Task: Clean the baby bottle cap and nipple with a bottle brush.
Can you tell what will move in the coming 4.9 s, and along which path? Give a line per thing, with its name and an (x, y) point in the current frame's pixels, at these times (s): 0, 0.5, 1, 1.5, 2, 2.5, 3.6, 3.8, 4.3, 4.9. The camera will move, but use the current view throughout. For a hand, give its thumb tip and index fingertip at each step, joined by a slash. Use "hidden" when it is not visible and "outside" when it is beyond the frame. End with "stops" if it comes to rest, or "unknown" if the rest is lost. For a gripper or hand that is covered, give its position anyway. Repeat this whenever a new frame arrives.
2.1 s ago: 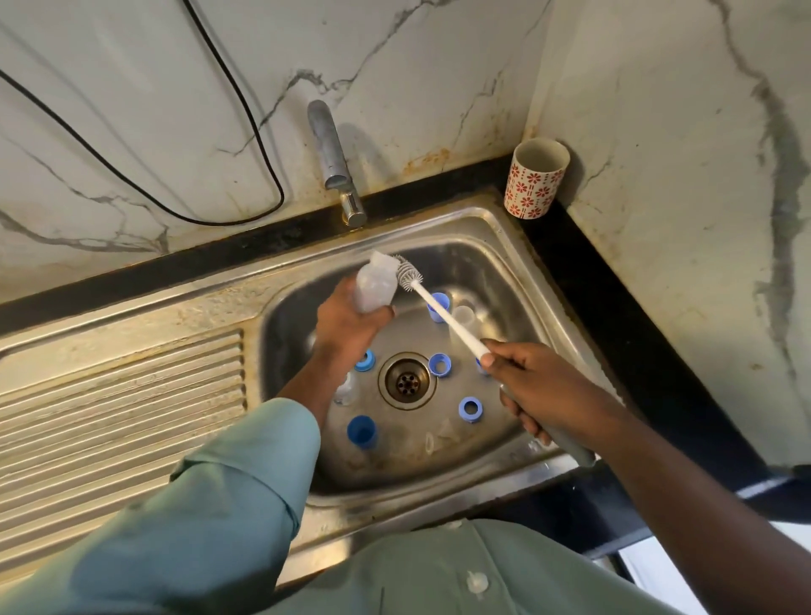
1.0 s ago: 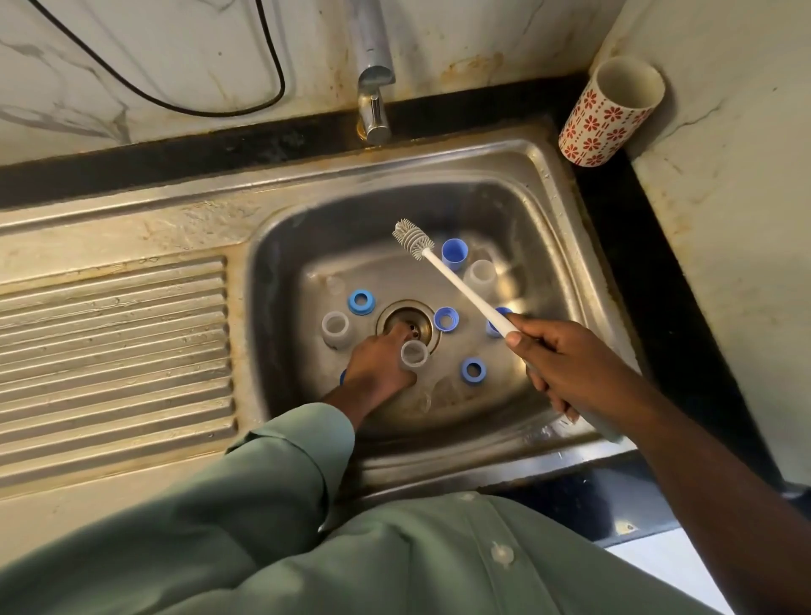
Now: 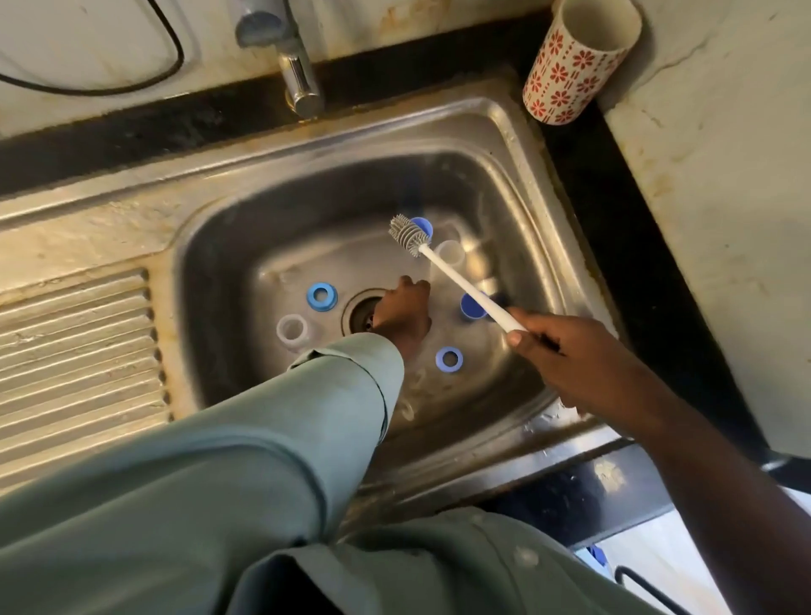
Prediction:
white and grey bottle brush: (502, 318) (476, 357) (362, 419) (362, 435) (401, 433) (386, 442) (442, 384) (473, 364) (491, 304) (476, 313)
periwinkle blue bottle collar ring: (367, 295) (297, 272) (183, 299) (176, 297) (180, 306) (178, 275) (230, 255) (239, 292) (232, 261) (229, 241)
left hand: (422, 310)/(421, 295) (289, 263)/(302, 271) (170, 298)/(172, 285) (182, 295)/(172, 306) (186, 301)/(173, 312) (164, 281)/(149, 270) (219, 257)/(213, 231) (229, 286)/(256, 262) (218, 215)/(253, 255) (201, 188)/(242, 219)
right hand: (512, 331)/(499, 309) (491, 374)/(467, 326) (381, 438)/(359, 408) (382, 439)/(356, 430) (425, 451)/(391, 423) (415, 448)/(378, 427) (464, 406)/(445, 392) (504, 399)/(479, 345) (526, 355)/(519, 304) (501, 331)/(503, 335)

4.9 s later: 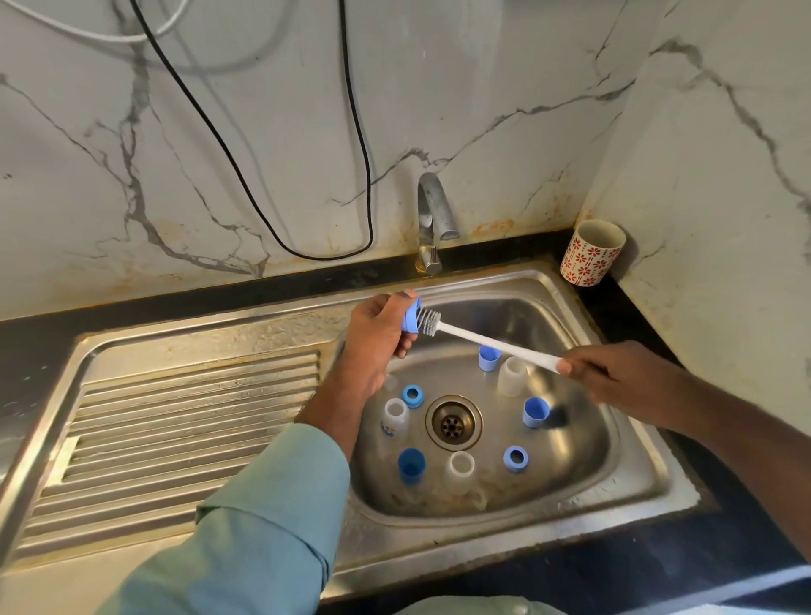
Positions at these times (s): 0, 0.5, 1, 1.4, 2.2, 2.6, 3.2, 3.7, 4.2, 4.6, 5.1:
white and grey bottle brush: (541, 360) (543, 357) (545, 396) (525, 418) (488, 415) (489, 402) (475, 397) (473, 385) (471, 391) (487, 405) (481, 384)
periwinkle blue bottle collar ring: (412, 316) (397, 346) (397, 361) (394, 346) (383, 330) (384, 323) (384, 309) (382, 313) (388, 325) (382, 323) (395, 305)
left hand: (408, 290)/(417, 308) (393, 318)/(405, 346) (387, 338)/(403, 355) (384, 327)/(397, 339) (401, 333)/(400, 323) (399, 329)/(392, 321) (398, 318)/(394, 315) (388, 310)/(387, 316) (369, 310)/(391, 318) (375, 303)/(387, 312) (395, 284)/(391, 288)
right hand: (557, 366)/(558, 378) (570, 353)/(560, 347) (560, 397)/(555, 403) (537, 425)/(533, 442) (491, 425)/(479, 423) (495, 410)/(481, 407) (476, 402)/(469, 424) (476, 394)/(470, 414) (475, 398)/(470, 420) (495, 411)/(496, 452) (486, 399)/(479, 421)

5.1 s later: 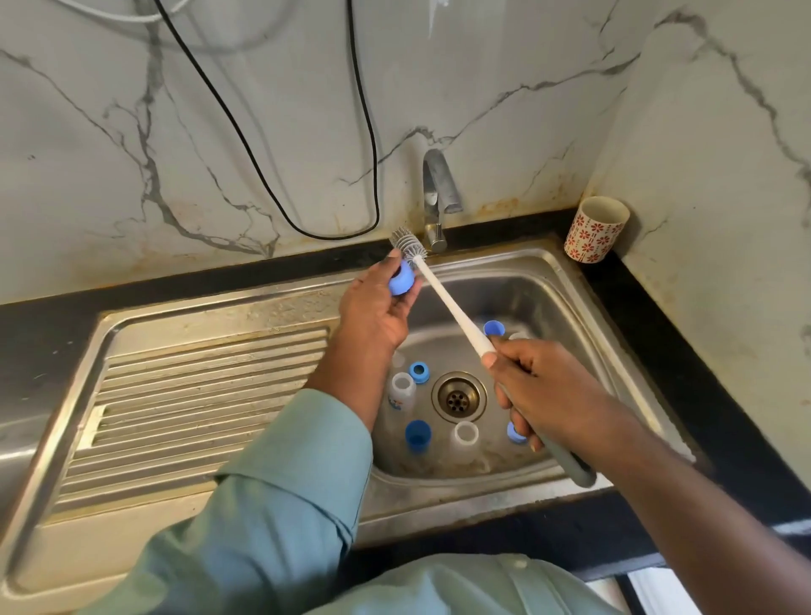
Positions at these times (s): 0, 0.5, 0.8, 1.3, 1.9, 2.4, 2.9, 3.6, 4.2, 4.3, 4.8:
white and grey bottle brush: (482, 344) (495, 361) (498, 382) (487, 381) (486, 369) (485, 380) (489, 387) (483, 388) (470, 378) (470, 358) (482, 373)
periwinkle blue bottle collar ring: (400, 278) (412, 292) (386, 289) (374, 286) (400, 286) (390, 287) (379, 279) (367, 279) (369, 272) (389, 275) (397, 295)
left hand: (401, 256)/(397, 261) (409, 270)/(404, 274) (393, 266)/(389, 275) (379, 265)/(380, 276) (406, 273)/(389, 279) (400, 274)/(387, 277) (393, 266)/(381, 264) (377, 260)/(362, 271) (383, 260)/(371, 267) (396, 258)/(384, 266) (372, 263)/(399, 279)
right hand: (487, 357)/(480, 378) (500, 368)/(488, 376) (501, 389)/(487, 394) (490, 387)/(483, 408) (488, 386)/(482, 404) (488, 391)/(483, 412) (491, 396)/(482, 410) (482, 397)/(478, 416) (471, 391)/(469, 411) (475, 374)/(473, 397) (483, 388)/(481, 409)

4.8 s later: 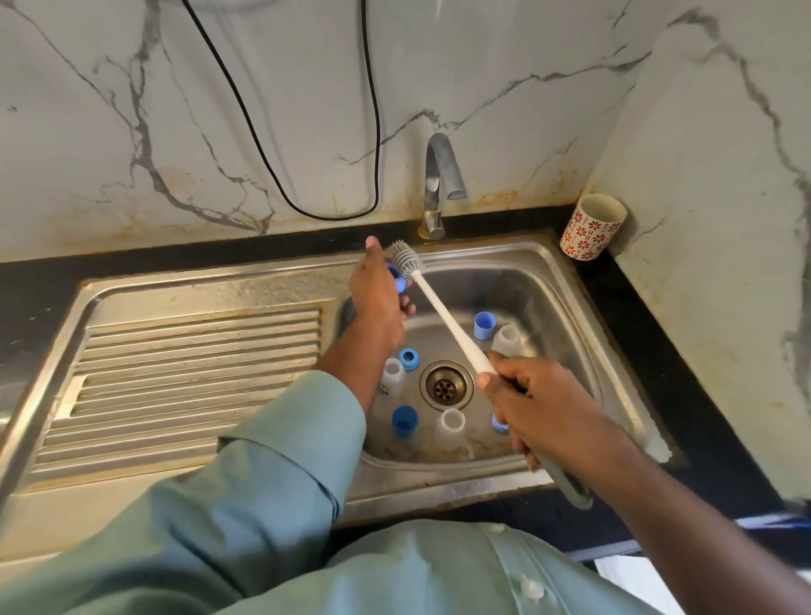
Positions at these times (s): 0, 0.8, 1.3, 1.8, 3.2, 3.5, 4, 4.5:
white and grey bottle brush: (479, 360) (483, 365) (473, 377) (482, 389) (526, 374) (530, 371) (552, 352) (553, 379)
periwinkle blue bottle collar ring: (395, 279) (391, 291) (380, 298) (371, 294) (442, 339) stops
sky blue bottle collar ring: (408, 359) (408, 359) (408, 359) (408, 359) hidden hidden (433, 313) (413, 330)
left hand: (372, 245)/(398, 264) (343, 239)/(401, 277) (344, 255)/(389, 277) (359, 273)/(375, 277) (418, 353)/(411, 345) (422, 351)/(420, 345) (429, 301)/(437, 326) (404, 307)/(411, 325)
right hand: (479, 375)/(476, 395) (489, 376)/(472, 360) (478, 386)/(462, 391) (484, 392)/(470, 398) (525, 380)/(516, 373) (531, 378)/(521, 372) (569, 357)/(545, 326) (570, 385)/(547, 369)

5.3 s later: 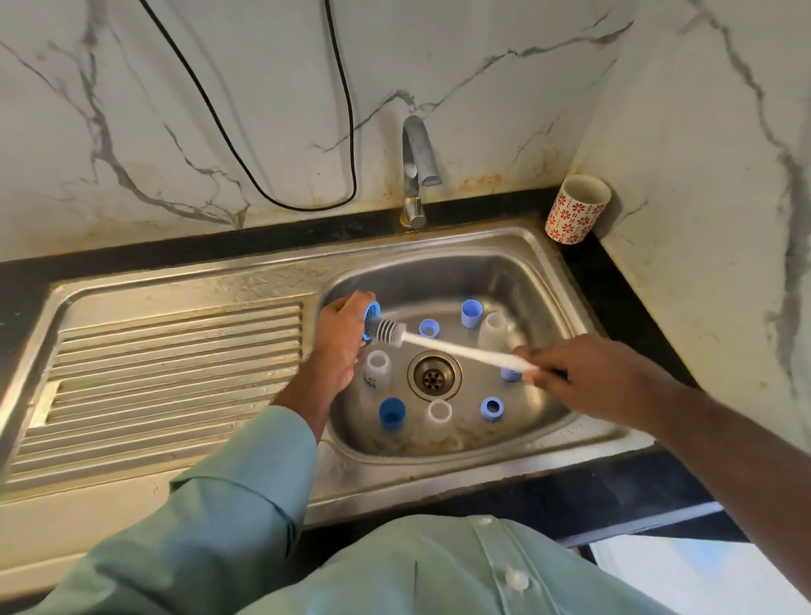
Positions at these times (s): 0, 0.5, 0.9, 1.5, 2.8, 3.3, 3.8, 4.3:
white and grey bottle brush: (512, 363) (489, 372) (489, 370) (475, 362) (452, 363) (451, 366) (450, 378) (477, 354)
sky blue bottle collar ring: (370, 320) (360, 313) (367, 298) (343, 270) (331, 279) (323, 269) (330, 285) (359, 264)
left hand: (369, 294)/(376, 311) (356, 289)/(366, 309) (352, 282)/(368, 286) (350, 261)/(348, 261) (335, 258)/(329, 259) (328, 243)/(328, 245) (347, 260)/(334, 265) (361, 243)/(359, 260)
right hand: (525, 367)/(507, 347) (499, 377)/(492, 386) (497, 371)/(486, 382) (480, 374)/(462, 340) (455, 371)/(440, 360) (457, 377)/(433, 346) (453, 391)/(435, 382) (484, 365)/(461, 348)

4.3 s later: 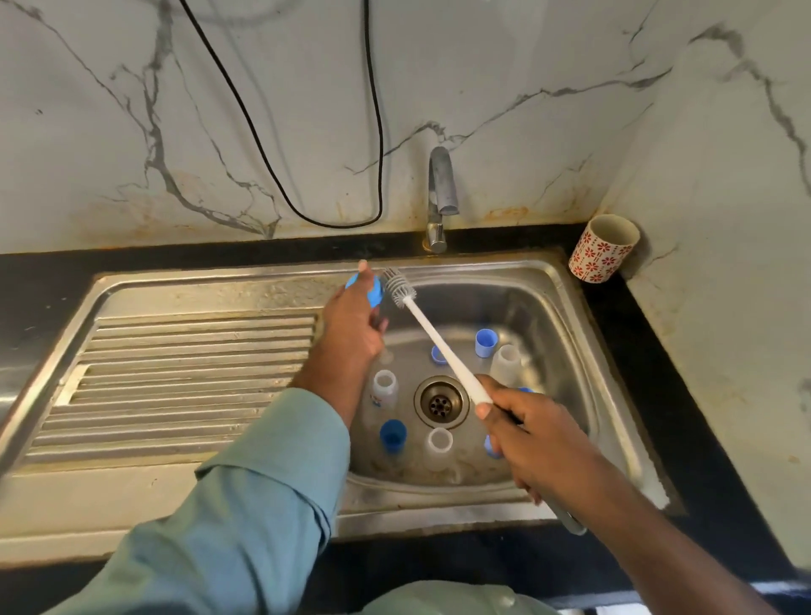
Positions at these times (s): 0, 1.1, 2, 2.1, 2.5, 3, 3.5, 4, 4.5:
white and grey bottle brush: (475, 389) (430, 380) (503, 357) (499, 373) (497, 360) (492, 402) (488, 402) (475, 392) (479, 397)
sky blue bottle collar ring: (366, 288) (358, 286) (423, 285) (406, 281) (438, 292) (410, 305) (402, 309) (393, 310) (390, 308)
left hand: (376, 266)/(373, 282) (370, 269)/(363, 274) (427, 268)/(410, 269) (412, 264)/(392, 265) (439, 276)/(434, 284) (419, 292)/(409, 288) (405, 297)/(388, 298) (395, 297)/(382, 296) (396, 299)/(383, 296)
right hand: (480, 401)/(460, 381) (431, 385)/(416, 382) (504, 369)/(484, 357) (501, 375)/(484, 368) (497, 373)/(485, 371) (485, 415)/(482, 412) (487, 421)/(472, 407) (476, 410)/(461, 399) (481, 413)/(468, 411)

